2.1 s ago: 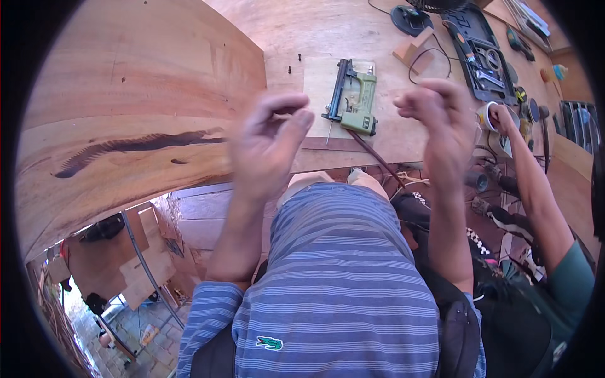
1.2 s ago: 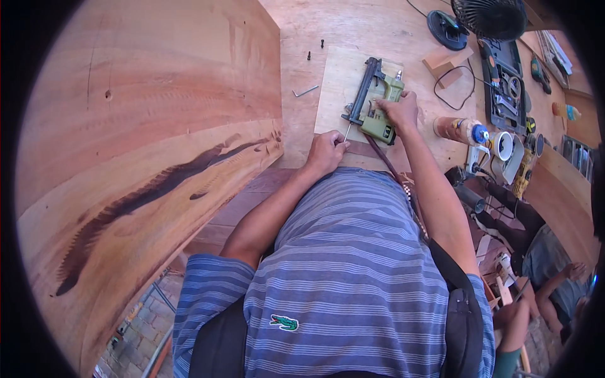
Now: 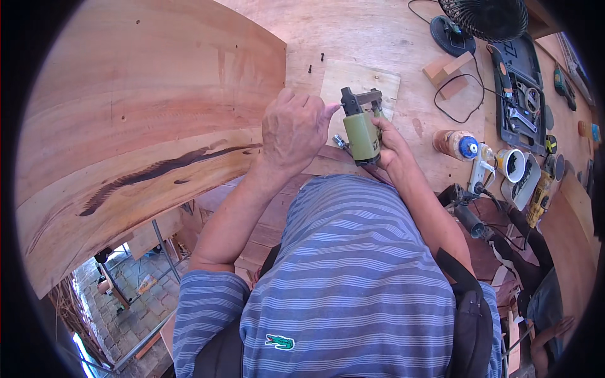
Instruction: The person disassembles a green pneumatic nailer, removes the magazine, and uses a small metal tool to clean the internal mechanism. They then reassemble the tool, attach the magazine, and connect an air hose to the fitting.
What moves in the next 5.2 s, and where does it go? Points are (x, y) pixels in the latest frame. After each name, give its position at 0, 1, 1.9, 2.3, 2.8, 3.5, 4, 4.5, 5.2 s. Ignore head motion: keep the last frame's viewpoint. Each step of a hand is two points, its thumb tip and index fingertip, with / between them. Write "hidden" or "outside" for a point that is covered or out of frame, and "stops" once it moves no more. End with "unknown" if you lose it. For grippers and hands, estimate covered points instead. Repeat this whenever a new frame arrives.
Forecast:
green pneumatic nailer: (362, 128) (371, 120) (382, 123) (372, 126) (370, 131) (360, 121) (370, 124) (384, 105) (369, 114)
silver hex key: (339, 105) hidden hidden hidden (328, 117) (327, 116) (326, 116) (332, 94) (340, 64)
left hand: (335, 106)/(314, 116) (340, 80)/(337, 110) (355, 108)/(338, 100) (339, 87)/(325, 102) (330, 126)/(330, 106) (325, 90)/(305, 109) (334, 123)/(336, 111) (354, 79)/(362, 78) (351, 31)/(345, 48)
right hand: (369, 117)/(354, 119) (383, 137)/(394, 124) (371, 143)/(373, 126) (367, 140)/(370, 131) (367, 144)/(368, 133) (358, 138)/(359, 121) (369, 143)/(366, 124) (384, 127)/(378, 113) (380, 122)/(377, 121)

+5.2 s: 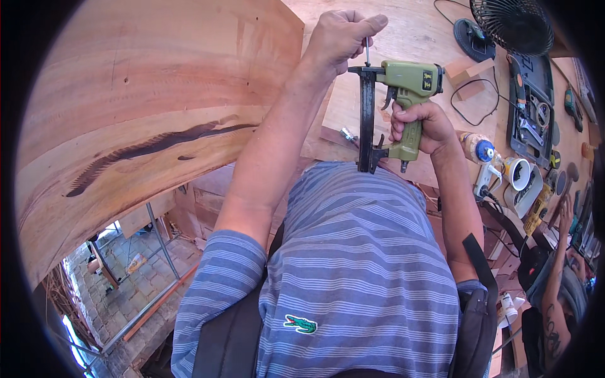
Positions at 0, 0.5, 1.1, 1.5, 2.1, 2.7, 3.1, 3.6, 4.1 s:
green pneumatic nailer: (399, 104) (406, 109) (395, 107) (394, 96) (416, 109) (420, 111) (415, 114) (415, 107) (412, 109)
silver hex key: (368, 49) (370, 64) (357, 72) (351, 74) (342, 77) (352, 104) (352, 104) (352, 104) hidden
left hand: (383, 19)/(373, 35) (386, 33)/(371, 45) (364, 34)/(347, 54) (362, 36)/(345, 53) (347, 51)/(338, 66) (373, 71)/(377, 63) (382, 90)/(385, 72) (382, 75)/(382, 63) (380, 87)/(376, 64)
right hand: (401, 114)/(397, 112) (406, 130)/(399, 115) (389, 127)/(387, 117) (392, 120)/(394, 106) (410, 123)/(412, 117) (419, 125)/(415, 119) (412, 127)/(410, 122) (415, 122)/(412, 117) (413, 122)/(409, 120)

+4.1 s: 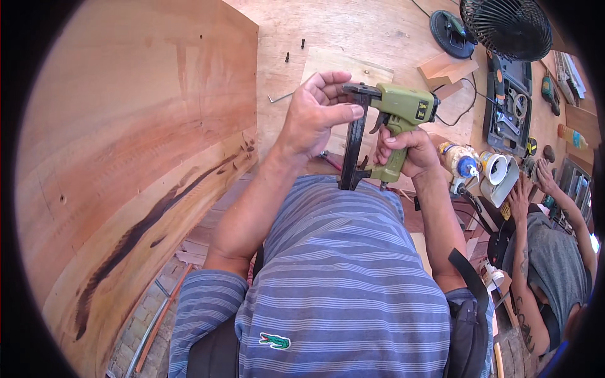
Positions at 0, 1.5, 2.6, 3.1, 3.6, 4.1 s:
green pneumatic nailer: (389, 125) (388, 105) (380, 112) (373, 105) stops
left hand: (356, 107)/(348, 77) (397, 125)/(377, 77) (385, 116)/(353, 68) (356, 91)/(321, 55) (343, 83)/(316, 54) (339, 79)/(316, 53)
right hand: (391, 141)/(386, 137) (400, 133)/(356, 95) (382, 123)/(349, 102) (369, 111)/(358, 108) (365, 107)/(356, 99) (363, 107)/(353, 101)

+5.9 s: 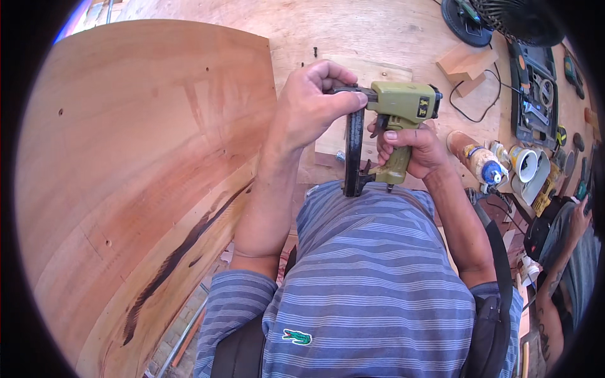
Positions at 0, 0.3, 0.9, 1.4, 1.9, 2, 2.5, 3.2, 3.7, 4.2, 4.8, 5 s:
green pneumatic nailer: (389, 126) (395, 118) (396, 121) (397, 122) (397, 122) (396, 122) (398, 121) (399, 119) (399, 119) (400, 120) (404, 131) (412, 133)
left hand: (360, 99)/(355, 82) (363, 98)/(360, 86) (365, 104)/(363, 97) (363, 103)/(360, 93) (362, 101)/(359, 92) (362, 101)/(358, 92) (365, 100)/(360, 91) (362, 98)/(358, 86) (364, 98)/(360, 86) (367, 98)/(361, 87) (365, 133)/(365, 114) (374, 142)/(376, 121)
right hand: (387, 136)/(371, 120) (395, 123)/(381, 116) (398, 124)/(386, 125) (400, 125)/(383, 126) (397, 129)/(385, 125) (396, 128)/(384, 123) (397, 128)/(386, 124) (395, 130)/(386, 121) (396, 132)/(386, 121) (395, 132)/(386, 122) (386, 152)/(386, 122) (394, 157)/(398, 112)

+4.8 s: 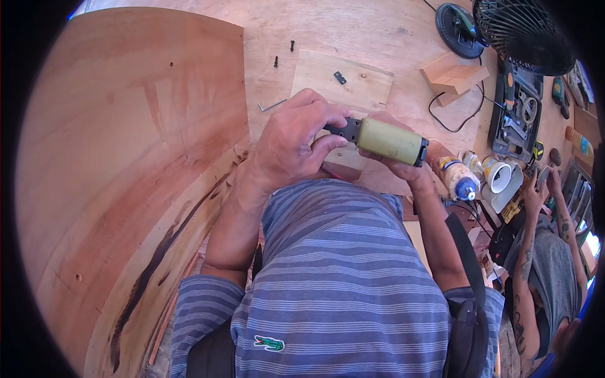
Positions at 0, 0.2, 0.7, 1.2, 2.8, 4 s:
green pneumatic nailer: (381, 140) (389, 143) (388, 159) (372, 165) (366, 157) (365, 154)
silver hex key: hidden hidden hidden hidden (299, 129) (325, 130)
left hand: (340, 141)/(344, 123) (349, 151)/(355, 131) (348, 163)/(357, 143) (348, 167)/(354, 125) (299, 124)/(304, 105) (336, 146)/(338, 130)
right hand: (358, 158)/(361, 127) (367, 164)/(376, 117) (389, 217)/(395, 203) (362, 173)/(363, 148) (360, 166)/(364, 147) (359, 161)/(365, 149)

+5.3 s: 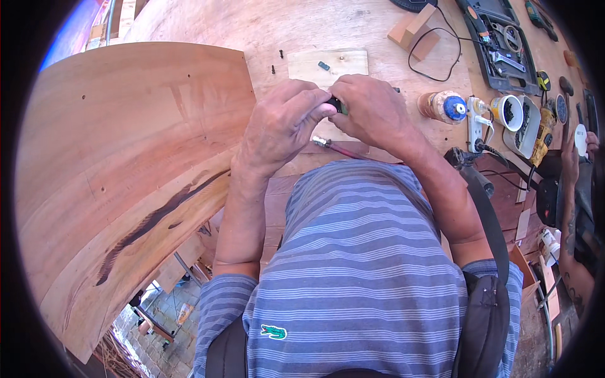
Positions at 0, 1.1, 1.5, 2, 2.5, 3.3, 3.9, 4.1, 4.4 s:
left hand: (333, 107)/(327, 97) (329, 104)/(318, 103) (329, 101)/(328, 96) (331, 114)/(335, 101) (321, 77)/(320, 71) (330, 99)/(310, 108) (318, 110)/(325, 95) (330, 107)/(326, 98) (324, 83)/(317, 73)

